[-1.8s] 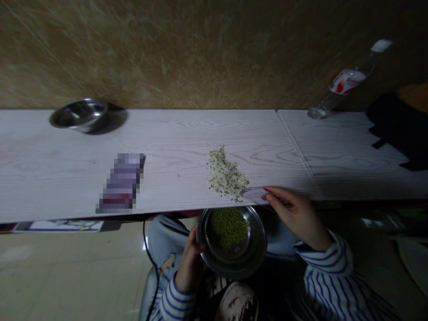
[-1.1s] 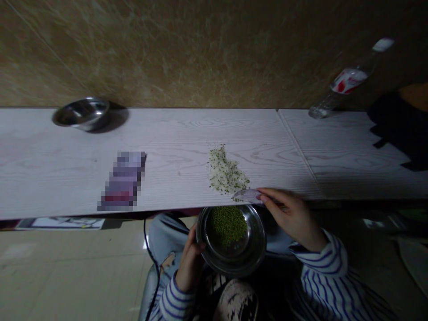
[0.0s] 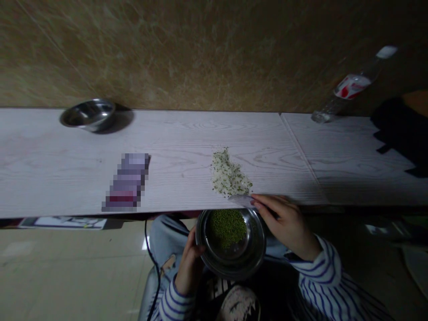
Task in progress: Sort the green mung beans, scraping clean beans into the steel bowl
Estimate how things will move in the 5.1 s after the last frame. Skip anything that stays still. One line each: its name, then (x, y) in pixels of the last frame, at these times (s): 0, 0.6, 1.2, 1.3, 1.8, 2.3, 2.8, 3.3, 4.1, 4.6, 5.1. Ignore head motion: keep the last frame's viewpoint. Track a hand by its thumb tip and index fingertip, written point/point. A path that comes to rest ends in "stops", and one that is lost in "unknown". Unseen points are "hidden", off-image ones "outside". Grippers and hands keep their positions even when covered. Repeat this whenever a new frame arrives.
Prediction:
clear plastic protractor: (241, 201) (245, 182) (244, 186) (244, 190) (256, 194) (251, 202) (250, 200) (251, 205) (246, 196) (240, 196) (232, 203)
right hand: (259, 203)/(248, 196) (259, 183)/(249, 179) (258, 190)/(248, 185) (259, 193)/(250, 188) (270, 198)/(262, 193) (267, 206)/(258, 200) (266, 204)/(257, 198) (266, 207)/(257, 202) (260, 201)/(250, 194) (254, 199)/(244, 193) (247, 205)/(238, 200)

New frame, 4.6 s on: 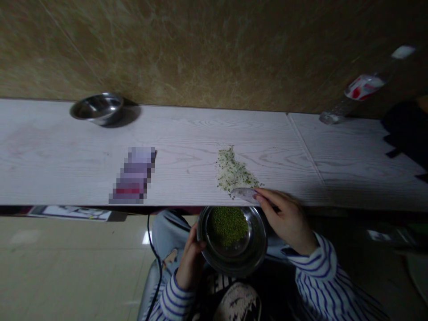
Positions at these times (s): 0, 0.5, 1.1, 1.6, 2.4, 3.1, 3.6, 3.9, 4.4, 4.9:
clear plastic protractor: (245, 193) (236, 201) (245, 186) (242, 185) (229, 182) (239, 195) (238, 197) (236, 199) (245, 203) (238, 200)
right hand: (259, 197)/(249, 191) (252, 203)/(243, 198) (259, 190)/(251, 184) (255, 189)/(247, 183) (241, 185)/(232, 181) (255, 198)/(245, 194) (255, 200)/(245, 196) (253, 201)/(243, 198) (259, 205)/(251, 201) (255, 203)/(247, 198)

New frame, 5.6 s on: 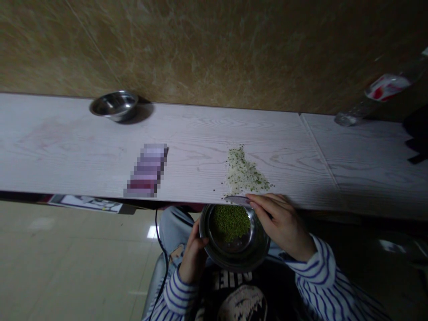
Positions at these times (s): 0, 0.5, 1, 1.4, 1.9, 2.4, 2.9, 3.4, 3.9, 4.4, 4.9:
steel bowl of mung beans: (235, 235) (233, 235) (227, 233) (216, 229) (218, 232) (221, 231) (223, 232) (225, 233) (224, 233) (226, 233) (230, 234)
clear plastic protractor: (238, 201) (235, 198) (230, 194) (220, 194) (230, 200) (240, 187) (231, 185) (247, 183) (236, 169) (234, 183) (254, 184)
left hand: (206, 236)/(208, 214) (205, 235)/(207, 214) (199, 234)/(200, 212) (190, 231)/(191, 210) (191, 233)/(191, 212) (194, 232)/(195, 211) (197, 231)/(196, 212) (198, 231)/(197, 212) (197, 234)/(196, 214) (200, 233)/(200, 212) (205, 233)/(205, 211)
right hand: (253, 203)/(245, 197) (250, 200)/(242, 194) (244, 200)/(236, 192) (233, 198)/(226, 191) (243, 208)/(233, 200) (253, 193)/(244, 184) (243, 191)/(235, 182) (258, 189)/(253, 181) (248, 171)/(241, 169) (247, 182)/(240, 183) (267, 189)/(260, 185)

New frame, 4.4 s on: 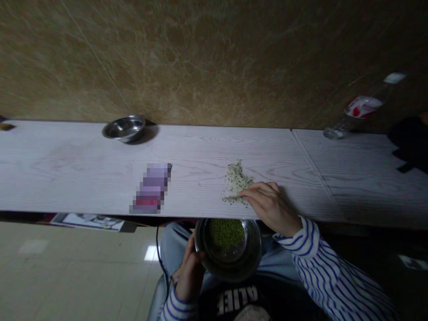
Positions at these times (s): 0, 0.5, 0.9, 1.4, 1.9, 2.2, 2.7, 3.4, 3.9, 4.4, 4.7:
clear plastic protractor: (233, 197) (251, 198) (252, 201) (250, 207) (250, 213) (248, 211) (246, 208) (244, 213) (241, 217) (240, 212) (246, 210)
left hand: (202, 249)/(201, 228) (207, 249)/(206, 226) (209, 248)/(208, 226) (211, 248)/(210, 226) (210, 249)/(209, 227) (208, 249)/(207, 227) stops
right hand: (245, 196)/(239, 197) (264, 202)/(257, 199) (266, 207)/(258, 202) (266, 212)/(259, 208) (267, 218)/(258, 213) (264, 216)/(256, 211) (261, 213)/(253, 208) (260, 217)/(252, 212) (257, 219)/(250, 215) (255, 215)/(247, 211) (260, 214)/(252, 209)

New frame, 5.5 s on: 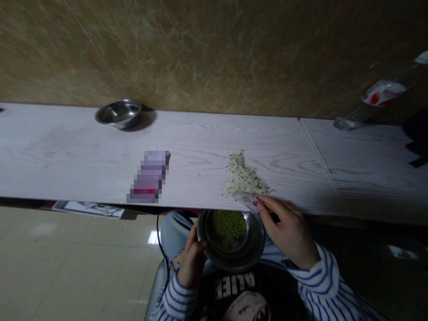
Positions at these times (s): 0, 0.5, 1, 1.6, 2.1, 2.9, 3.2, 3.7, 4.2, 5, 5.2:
steel bowl of mung beans: (231, 239) (232, 239) (231, 240) (230, 239) (226, 237) (221, 241) (234, 244) (240, 245) (241, 242) (241, 238) (238, 237)
clear plastic protractor: (247, 200) (248, 203) (242, 205) (239, 199) (231, 195) (256, 204) (264, 205) (282, 203) (268, 170) (274, 166) (273, 166)
left hand: (204, 239)/(205, 218) (205, 239)/(205, 218) (204, 240)/(204, 219) (203, 239)/(203, 218) (200, 238)/(199, 217) (201, 247)/(199, 225) (210, 250)/(210, 227) (215, 251)/(214, 228) (215, 249)/(213, 225) (211, 235)/(216, 232) (207, 232)/(214, 229)
right hand: (262, 204)/(253, 198) (265, 210)/(255, 204) (260, 210)/(251, 205) (253, 202)/(246, 196) (245, 197)/(238, 192) (271, 210)/(266, 202) (280, 213)/(274, 204) (297, 211)/(292, 201) (281, 175)/(276, 165) (289, 168)/(281, 160) (287, 170)/(282, 160)

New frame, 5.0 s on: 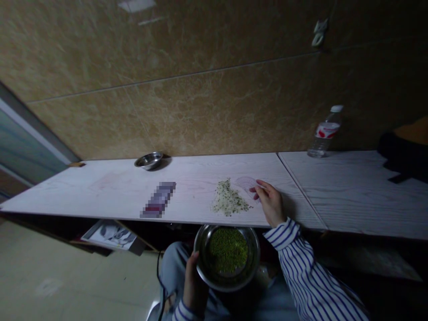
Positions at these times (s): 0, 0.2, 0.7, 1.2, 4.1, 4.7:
steel bowl of mung beans: (227, 257) (224, 256) (227, 256) (234, 257) hidden (248, 261)
left hand: (198, 250)/(205, 250) (195, 247)/(203, 247) (198, 245)/(205, 245) (202, 242)/(209, 237) unknown
right hand: (254, 185)/(255, 182) (254, 186)/(255, 182) (252, 191)/(255, 183) (251, 188)/(247, 183) (249, 181)/(247, 177) (248, 187)/(244, 185)

